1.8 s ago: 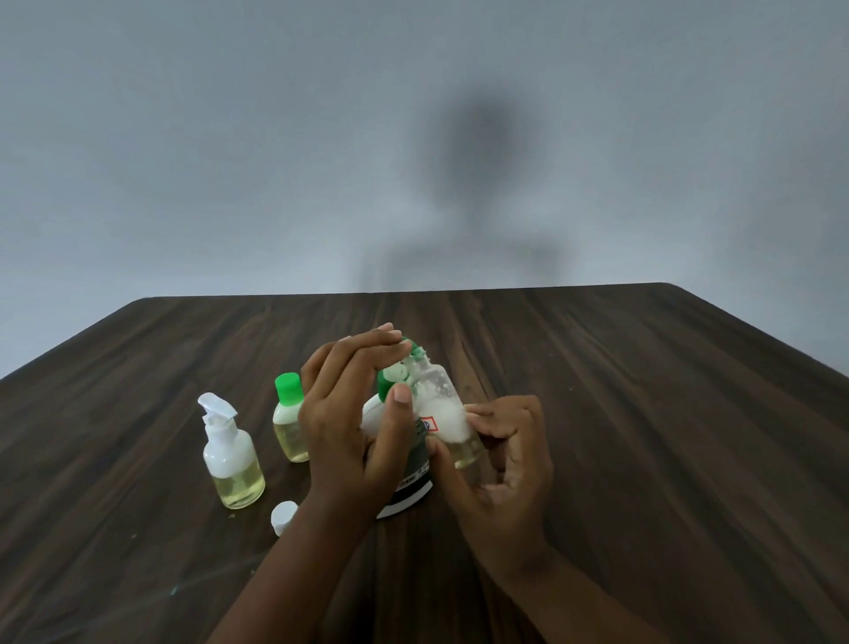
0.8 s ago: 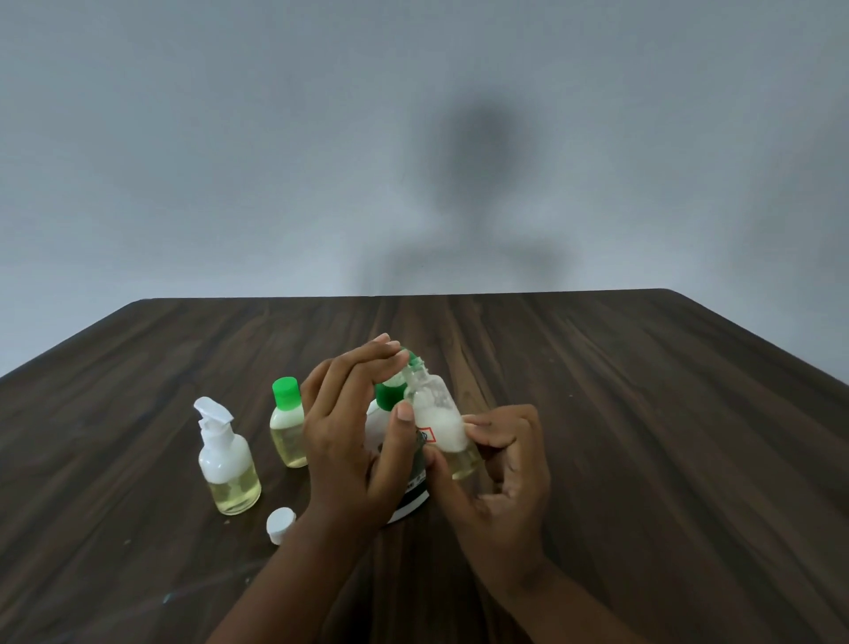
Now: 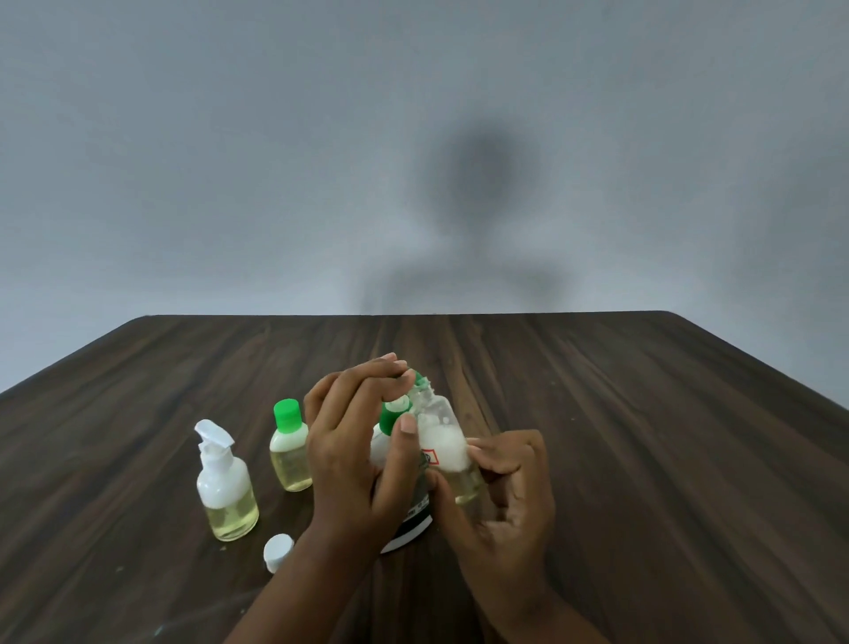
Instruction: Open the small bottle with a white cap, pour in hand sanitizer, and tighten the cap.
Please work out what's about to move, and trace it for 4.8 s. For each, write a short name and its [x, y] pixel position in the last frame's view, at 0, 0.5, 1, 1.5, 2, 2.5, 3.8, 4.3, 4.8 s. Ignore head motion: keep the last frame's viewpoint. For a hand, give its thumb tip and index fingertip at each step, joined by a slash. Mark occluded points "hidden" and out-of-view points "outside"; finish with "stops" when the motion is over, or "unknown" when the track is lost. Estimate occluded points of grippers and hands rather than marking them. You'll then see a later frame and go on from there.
left hand: [397, 404]/[412, 386] [391, 408]/[408, 387] [405, 411]/[413, 388] [410, 416]/[417, 386] [403, 416]/[414, 390] [393, 410]/[413, 395] [392, 395]/[416, 375] [382, 399]/[411, 374] [388, 413]/[411, 381]

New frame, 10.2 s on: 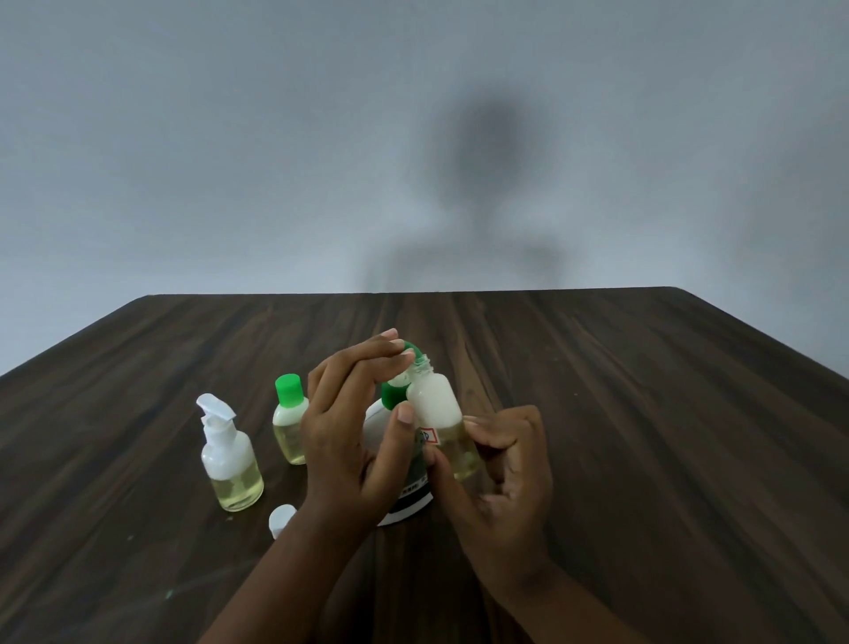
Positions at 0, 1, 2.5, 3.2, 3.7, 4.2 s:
small clear bottle with red label: [442, 421] [445, 429] [443, 417] [441, 419] [442, 433] [394, 485]
left hand: [401, 389]/[412, 359] [399, 398]/[418, 373] [407, 387]/[414, 362] [418, 412]/[416, 354] [340, 386]/[362, 352] [269, 501]/[267, 500]
right hand: [435, 444]/[465, 430] [432, 452]/[466, 439] [428, 443]/[463, 427] [424, 442]/[459, 392] [418, 460]/[449, 411] [380, 515]/[404, 458]

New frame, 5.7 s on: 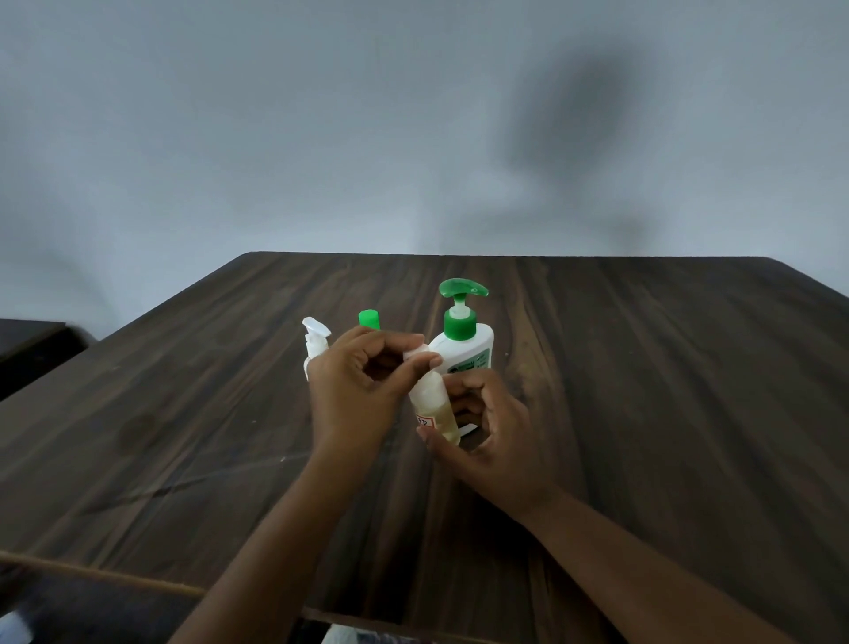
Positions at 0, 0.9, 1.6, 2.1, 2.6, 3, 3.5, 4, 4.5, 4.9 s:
small clear bottle with red label: [432, 404] [434, 403] [433, 404] [432, 407] [430, 410] [433, 408] [422, 422] [393, 419] [386, 410] [385, 411]
white bottle cap: [418, 355] [423, 353] [424, 354] [422, 358] [418, 361] [421, 359] [409, 372] [386, 373] [379, 372] [379, 374]
left hand: [435, 356]/[421, 340] [414, 346]/[420, 331] [412, 343]/[400, 310] [414, 353]/[406, 325] [411, 358]/[397, 326] [420, 356]/[398, 323] [426, 373]/[402, 352] [413, 376]/[379, 353] [398, 378]/[378, 362] [407, 387]/[370, 356]
right hand: [422, 421]/[448, 382] [429, 412]/[447, 370] [428, 412]/[445, 368] [426, 414]/[440, 372] [424, 416]/[437, 373] [427, 412]/[439, 371] [414, 429]/[426, 390] [404, 431]/[401, 388] [417, 426]/[408, 418] [450, 405]/[457, 427]

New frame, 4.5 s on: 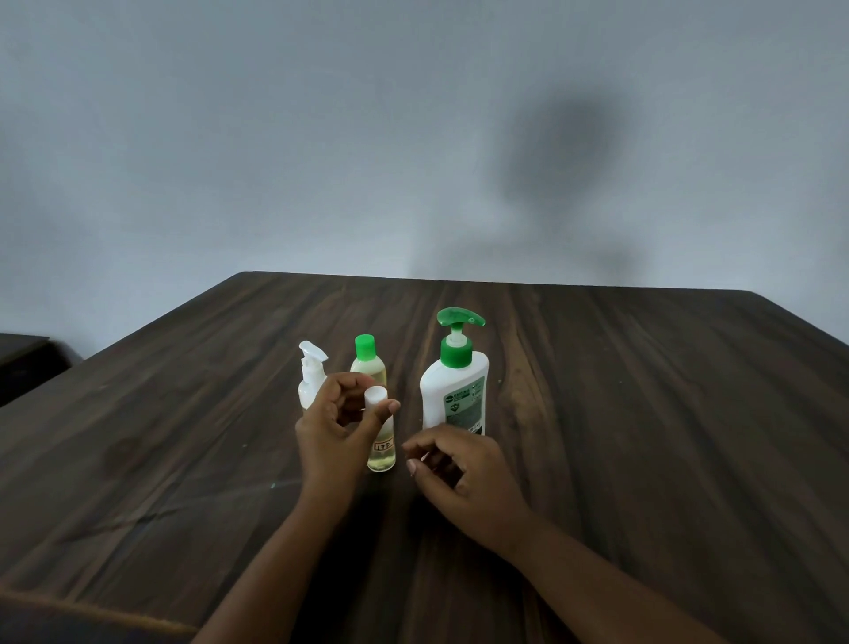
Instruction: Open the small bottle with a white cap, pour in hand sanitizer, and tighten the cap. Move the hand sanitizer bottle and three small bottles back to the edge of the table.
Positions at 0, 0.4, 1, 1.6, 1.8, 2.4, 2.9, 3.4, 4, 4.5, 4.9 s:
white sanitizer bottle with green pump: [455, 393] [455, 393] [455, 393] [455, 393] [459, 387] [461, 339] [448, 274] [449, 253] stops
left hand: [393, 404]/[374, 387] [402, 413]/[366, 382] [467, 463]/[420, 395] [453, 432]/[413, 366] [452, 416]/[429, 355] [441, 334]/[444, 321] [427, 271]/[434, 261] [436, 256]/[442, 239] [422, 277]/[419, 259] [342, 364]/[372, 342] [354, 391]/[370, 373]
right hand: [412, 454]/[403, 445] [445, 432]/[452, 456] [491, 397]/[503, 380] [471, 405]/[498, 366] [453, 408]/[482, 361] [469, 356]/[473, 334] [451, 293]/[463, 273] [455, 272]/[467, 260] [453, 300]/[460, 288] [406, 376]/[387, 356] [370, 365]/[371, 371]

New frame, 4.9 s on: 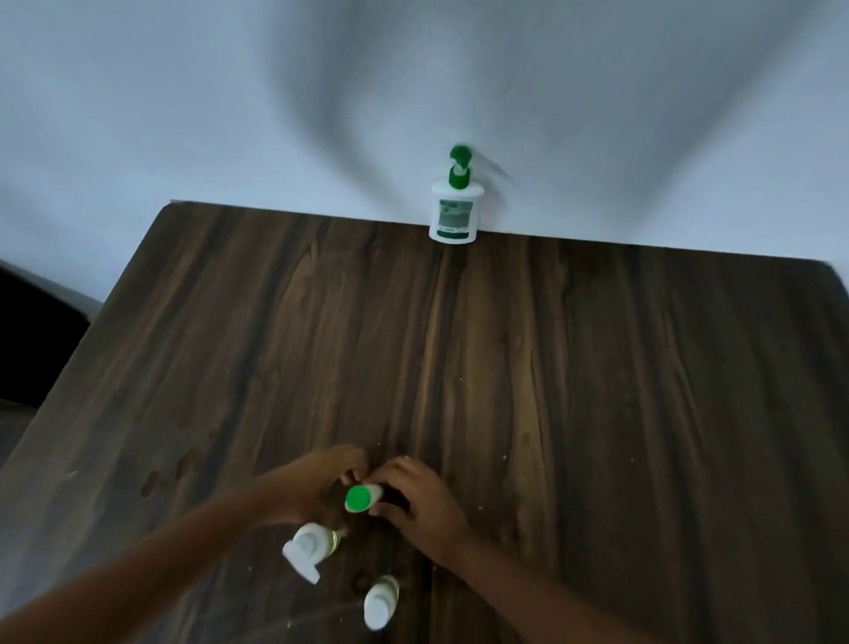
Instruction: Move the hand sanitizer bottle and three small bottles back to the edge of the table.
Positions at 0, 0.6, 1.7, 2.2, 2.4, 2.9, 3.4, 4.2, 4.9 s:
small bottle with green cap: [363, 497] [485, 298] [513, 216] stops
small bottle with white pump: [312, 546] [312, 546] [312, 546] [312, 546] [312, 546] [312, 546] [404, 424] [555, 237] [556, 229]
left hand: [352, 520]/[366, 482] [472, 319]/[476, 301] [498, 239]/[491, 225] [491, 296]/[488, 262] [442, 349]/[449, 321] [264, 600]/[272, 533] [404, 446]/[399, 424] [536, 256]/[537, 239] [522, 264]/[528, 238]
right hand: [366, 494]/[368, 478] [485, 315]/[492, 296] [512, 238]/[522, 230] [494, 310]/[498, 281] [442, 375]/[449, 331] [349, 556]/[326, 506] [400, 439]/[405, 416] [549, 253]/[566, 237] [546, 287]/[568, 255]

